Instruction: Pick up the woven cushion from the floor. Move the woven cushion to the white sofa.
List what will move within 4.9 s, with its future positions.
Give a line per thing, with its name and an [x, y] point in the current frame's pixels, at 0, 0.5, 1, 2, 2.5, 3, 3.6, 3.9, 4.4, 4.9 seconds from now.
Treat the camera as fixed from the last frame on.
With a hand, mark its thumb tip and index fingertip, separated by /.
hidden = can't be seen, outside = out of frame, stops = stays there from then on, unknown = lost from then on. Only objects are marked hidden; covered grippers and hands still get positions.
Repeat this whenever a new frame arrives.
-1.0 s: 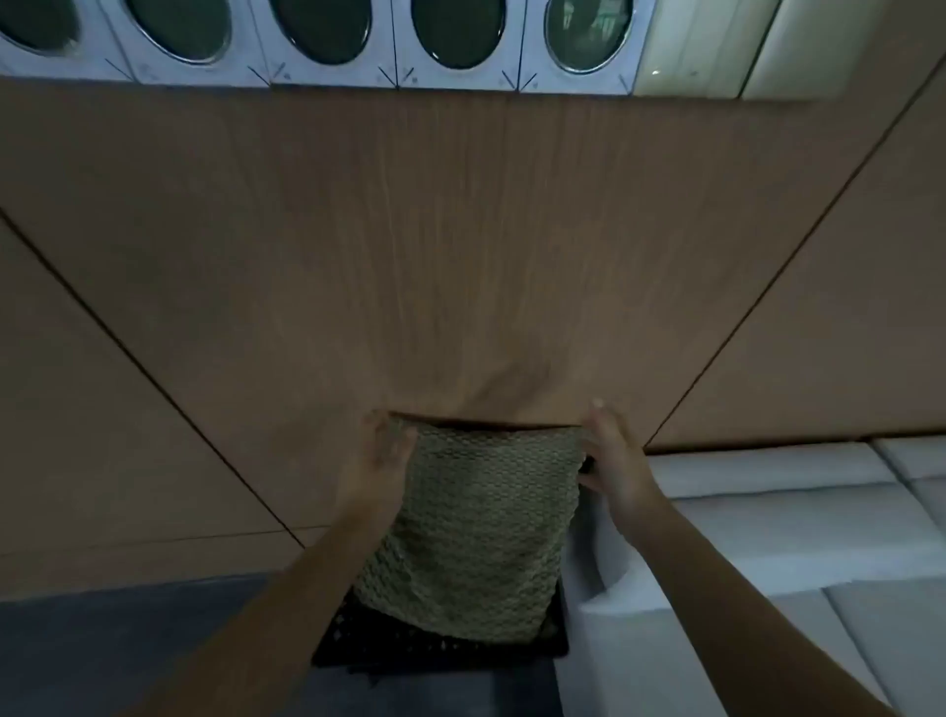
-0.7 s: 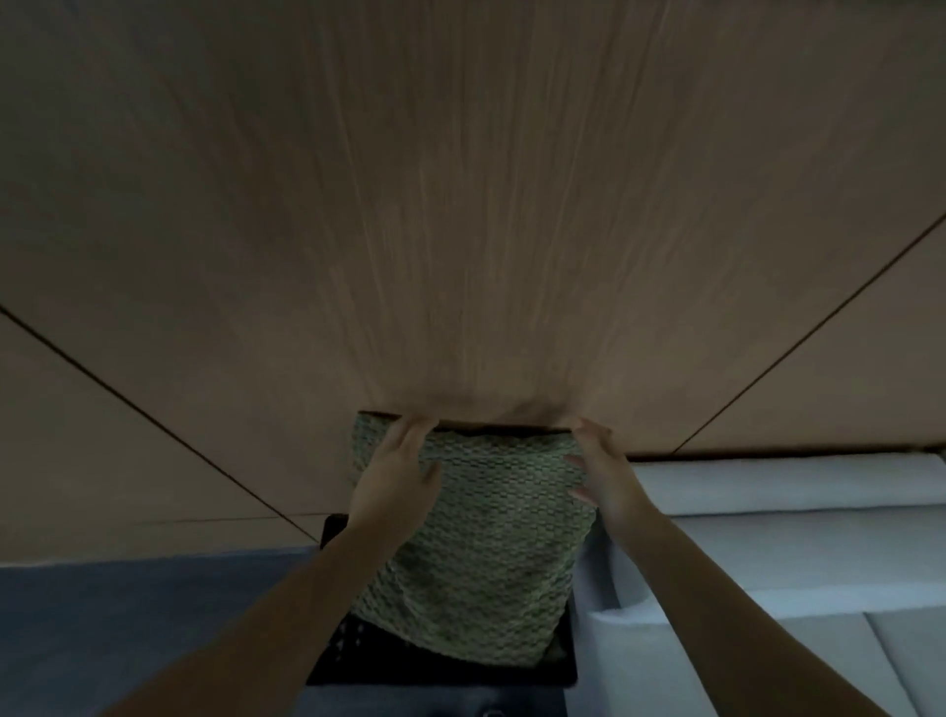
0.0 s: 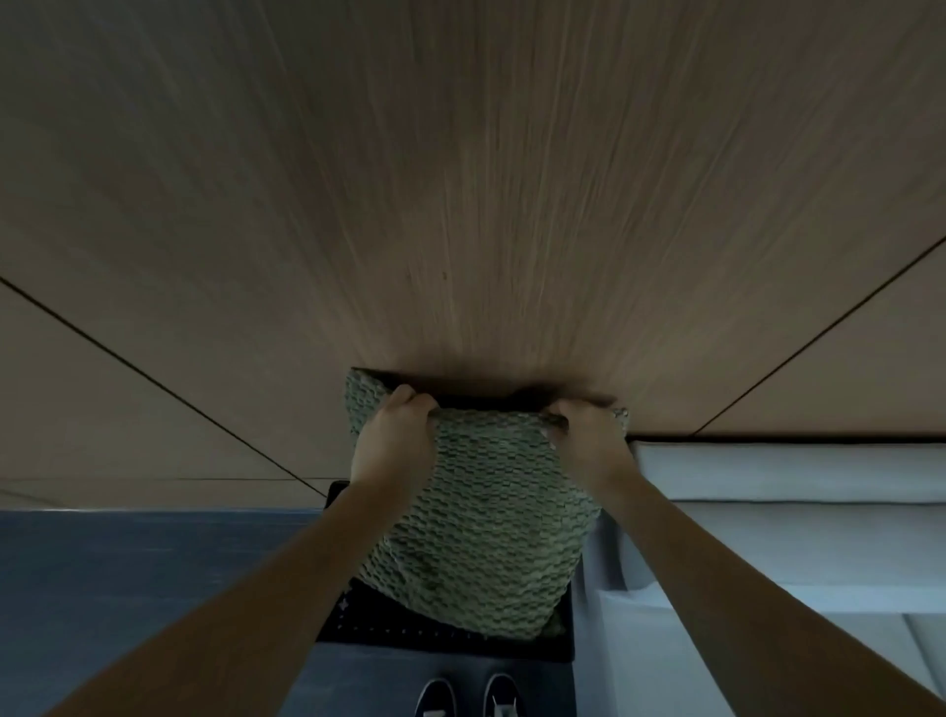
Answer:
olive green woven cushion: [480, 517] [473, 556] outside hidden hidden hidden hidden hidden hidden outside
left hand: [428, 409]/[435, 410] [385, 473]/[404, 469] outside unknown
right hand: [545, 425]/[543, 415] [588, 496]/[582, 494] unknown

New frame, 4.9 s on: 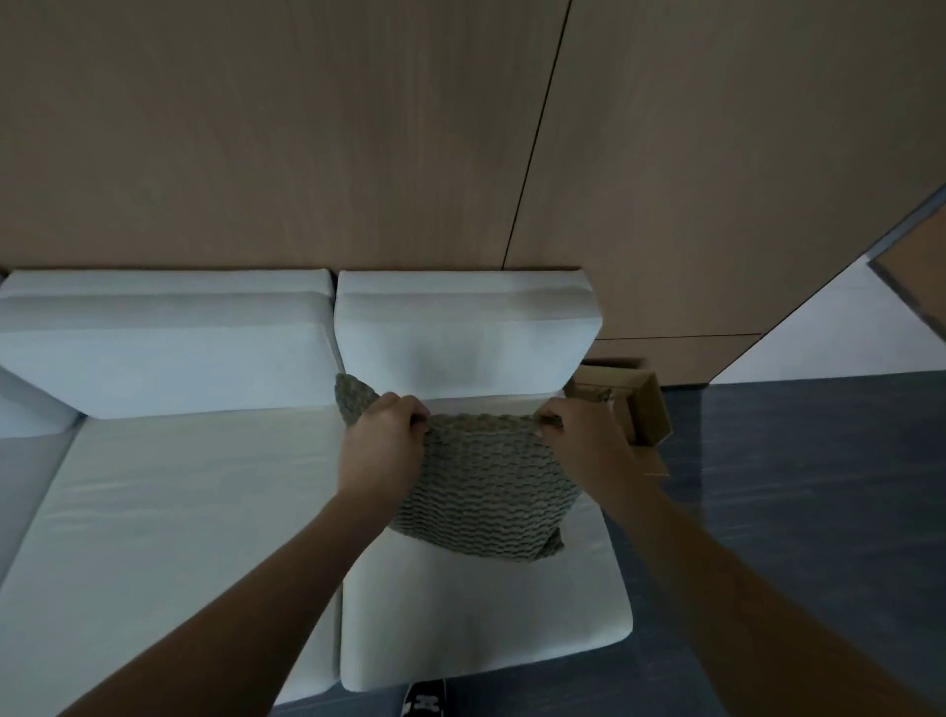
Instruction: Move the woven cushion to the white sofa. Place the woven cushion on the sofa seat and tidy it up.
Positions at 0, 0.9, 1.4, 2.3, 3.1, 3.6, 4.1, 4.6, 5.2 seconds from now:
olive green woven cushion: [476, 480] [483, 397] [476, 404] [469, 404] [464, 392] [461, 395] [471, 386] [476, 392] [478, 390]
left hand: [416, 416]/[425, 416] [438, 332]/[443, 316] [438, 442]/[414, 418] [447, 451]/[398, 446] [424, 413]/[407, 415] [454, 446]/[415, 449] [489, 409]/[484, 378] [523, 362]/[541, 336] [526, 347]/[543, 321]
right hand: [539, 423]/[532, 420] [522, 326]/[515, 318] [532, 402]/[531, 398] [418, 357]/[435, 344] [412, 446]/[395, 447] [414, 370]/[389, 349] [512, 383]/[520, 356] [512, 421]/[529, 407] [509, 409]/[532, 393]

